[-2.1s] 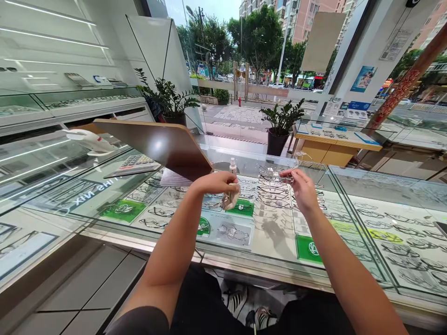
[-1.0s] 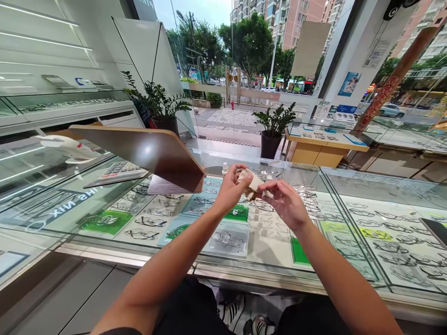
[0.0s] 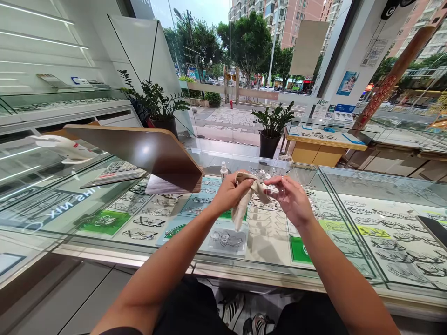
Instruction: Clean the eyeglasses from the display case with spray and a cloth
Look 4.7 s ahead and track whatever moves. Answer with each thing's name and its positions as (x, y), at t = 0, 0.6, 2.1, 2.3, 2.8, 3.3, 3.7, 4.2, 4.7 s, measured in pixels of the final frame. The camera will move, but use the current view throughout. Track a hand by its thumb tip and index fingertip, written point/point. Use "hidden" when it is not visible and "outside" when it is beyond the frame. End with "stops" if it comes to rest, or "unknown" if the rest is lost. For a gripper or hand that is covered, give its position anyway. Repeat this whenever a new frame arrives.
beige cleaning cloth: (246, 195) (246, 194) (241, 190) (242, 196) (261, 190) (262, 189) (259, 188) (250, 181) (254, 180)
thin metal-framed eyeglasses: (274, 184) (270, 184) (280, 173) (275, 184) (298, 173) (296, 174) (292, 178) (270, 182) (261, 184)
left hand: (255, 180)/(250, 187) (253, 174)/(253, 180) (244, 183)/(245, 173) (244, 185)/(245, 177) (247, 183)/(246, 176) (242, 166)/(250, 183) (251, 178)/(243, 185) (251, 173)/(248, 170) (249, 174)/(256, 181)
right hand: (281, 179)/(273, 184) (276, 183)/(266, 187) (287, 180)/(280, 186) (285, 180)/(278, 186) (303, 176)/(293, 179) (304, 171)/(295, 174) (299, 169)/(290, 173) (268, 186)/(258, 192) (259, 191)/(250, 197)

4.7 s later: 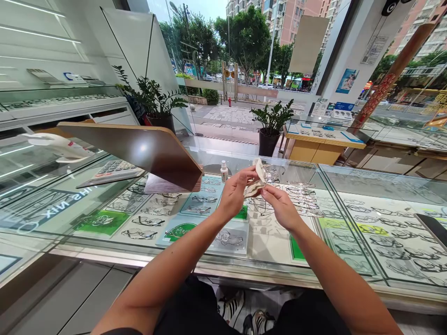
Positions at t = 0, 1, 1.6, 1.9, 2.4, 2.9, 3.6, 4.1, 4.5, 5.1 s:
beige cleaning cloth: (256, 180) (266, 171) (288, 127) (284, 137) (279, 133) (280, 134) (276, 134) (276, 134) (279, 132) (268, 132)
thin metal-framed eyeglasses: (263, 183) (267, 183) (288, 151) (283, 154) (279, 150) (281, 154) (277, 156) (277, 155) (279, 154) (289, 134)
left hand: (251, 173)/(258, 180) (266, 170)/(268, 174) (296, 128)/(286, 130) (284, 122)/(278, 140) (286, 132)/(276, 136) (285, 146)/(278, 139) (283, 128)/(274, 136) (285, 138)/(275, 139) (284, 143)/(277, 137) (266, 114)/(265, 130)
right hand: (261, 190)/(251, 196) (265, 182)/(257, 193) (283, 150)/(277, 150) (283, 153)/(276, 156) (276, 155)/(272, 152) (280, 153)/(275, 150) (276, 153)/(271, 155) (277, 153)/(273, 156) (280, 149)/(274, 153) (299, 129)/(290, 134)

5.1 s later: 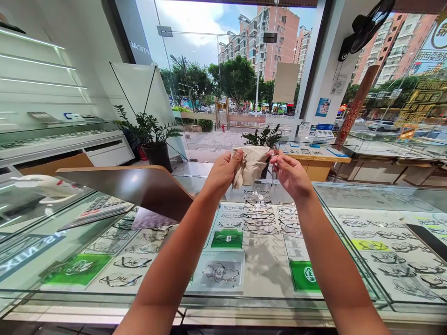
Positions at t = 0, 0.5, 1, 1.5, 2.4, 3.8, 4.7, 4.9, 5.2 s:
beige cleaning cloth: (251, 163) (265, 177) (263, 179) (262, 178) (259, 172) (242, 172) (224, 159) stops
thin metal-framed eyeglasses: (269, 163) (269, 169) (263, 170) (263, 170) (264, 167) (276, 177) (262, 152) stops
left hand: (247, 149)/(249, 160) (268, 168)/(268, 176) (262, 159)/(266, 165) (265, 162)/(266, 162) (249, 152)/(254, 165) (267, 186)/(265, 159) (253, 163)/(241, 142) (250, 160)/(239, 142) (251, 157)/(238, 144)
right hand: (276, 159)/(270, 163) (276, 157)/(272, 161) (266, 158)/(258, 159) (266, 158)/(261, 158) (277, 153)/(273, 155) (281, 169)/(280, 179) (274, 162)/(283, 145) (276, 160)/(285, 144) (276, 160)/(286, 143)

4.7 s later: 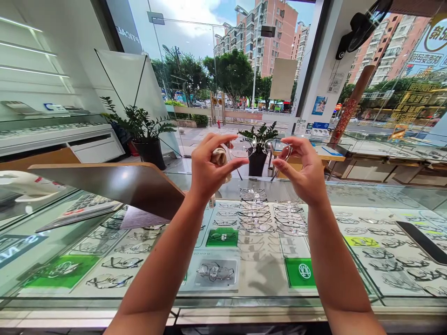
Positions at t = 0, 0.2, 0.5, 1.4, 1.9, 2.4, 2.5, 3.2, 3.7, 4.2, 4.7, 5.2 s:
thin metal-framed eyeglasses: (259, 151) (259, 149) (259, 149) (259, 149) (257, 149) (256, 145) (255, 144) (253, 145) (257, 147) (257, 146) (254, 145) (252, 143)
left hand: (250, 162)/(238, 139) (247, 158)/(236, 139) (247, 155)/(234, 141) (253, 158)/(236, 145) (252, 158)/(237, 146) (249, 155)/(233, 143) (245, 152)/(230, 141) (241, 153)/(227, 139) (249, 157)/(235, 143) (247, 154)/(233, 143) (242, 153)/(229, 139) (245, 156)/(222, 135)
right hand: (272, 161)/(281, 143) (274, 159)/(284, 142) (274, 159)/(284, 141) (276, 159)/(279, 141) (276, 159)/(277, 142) (275, 158)/(278, 143) (274, 158)/(277, 143) (275, 156)/(276, 139) (277, 155)/(279, 136) (277, 155)/(278, 139) (275, 156)/(282, 134) (273, 157)/(280, 133)

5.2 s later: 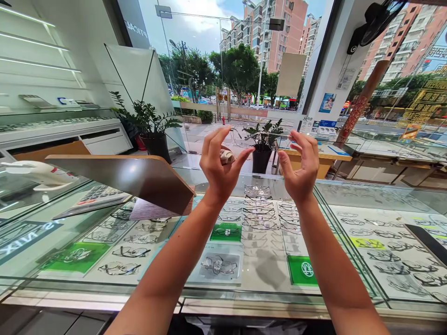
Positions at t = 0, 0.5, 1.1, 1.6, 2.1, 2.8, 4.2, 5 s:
beige cleaning cloth: (226, 156) (226, 154) (232, 186) (242, 199) (243, 194) (247, 198) hidden hidden
thin metal-framed eyeglasses: (261, 139) (257, 140) (257, 175) (261, 188) (259, 189) (259, 187) (293, 196) (293, 196)
left hand: (253, 152)/(231, 129) (251, 147)/(232, 129) (255, 185)/(245, 166) (263, 199)/(254, 180) (264, 200)/(257, 180) (264, 196)/(262, 199) (293, 235)/(294, 239) (301, 218)/(301, 217)
right hand: (282, 153)/(290, 128) (278, 153)/(285, 130) (272, 179)/(269, 179) (272, 190)/(271, 193) (271, 195)/(268, 195) (263, 198)/(259, 195) (298, 212)/(299, 212) (326, 196)/(336, 208)

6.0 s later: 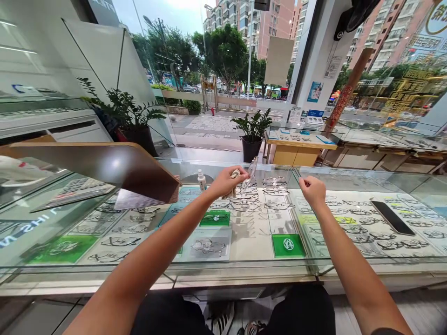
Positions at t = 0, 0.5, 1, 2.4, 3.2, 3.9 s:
beige cleaning cloth: (235, 174) (217, 184) (221, 187) (224, 189) (217, 185) (219, 187)
thin dark-rimmed eyeglasses: (251, 174) (234, 178) (239, 180) (240, 180) (245, 178) (246, 179)
left hand: (249, 175)/(245, 178) (229, 182)/(229, 184) (234, 185)/(233, 188) (235, 185)/(234, 188) (229, 180)/(228, 183) (231, 182)/(230, 184)
right hand: (300, 179)/(305, 189) (235, 187)/(234, 187) (238, 191)/(239, 193) (243, 192)/(237, 180) (248, 188)/(245, 188) (236, 193)/(235, 183)

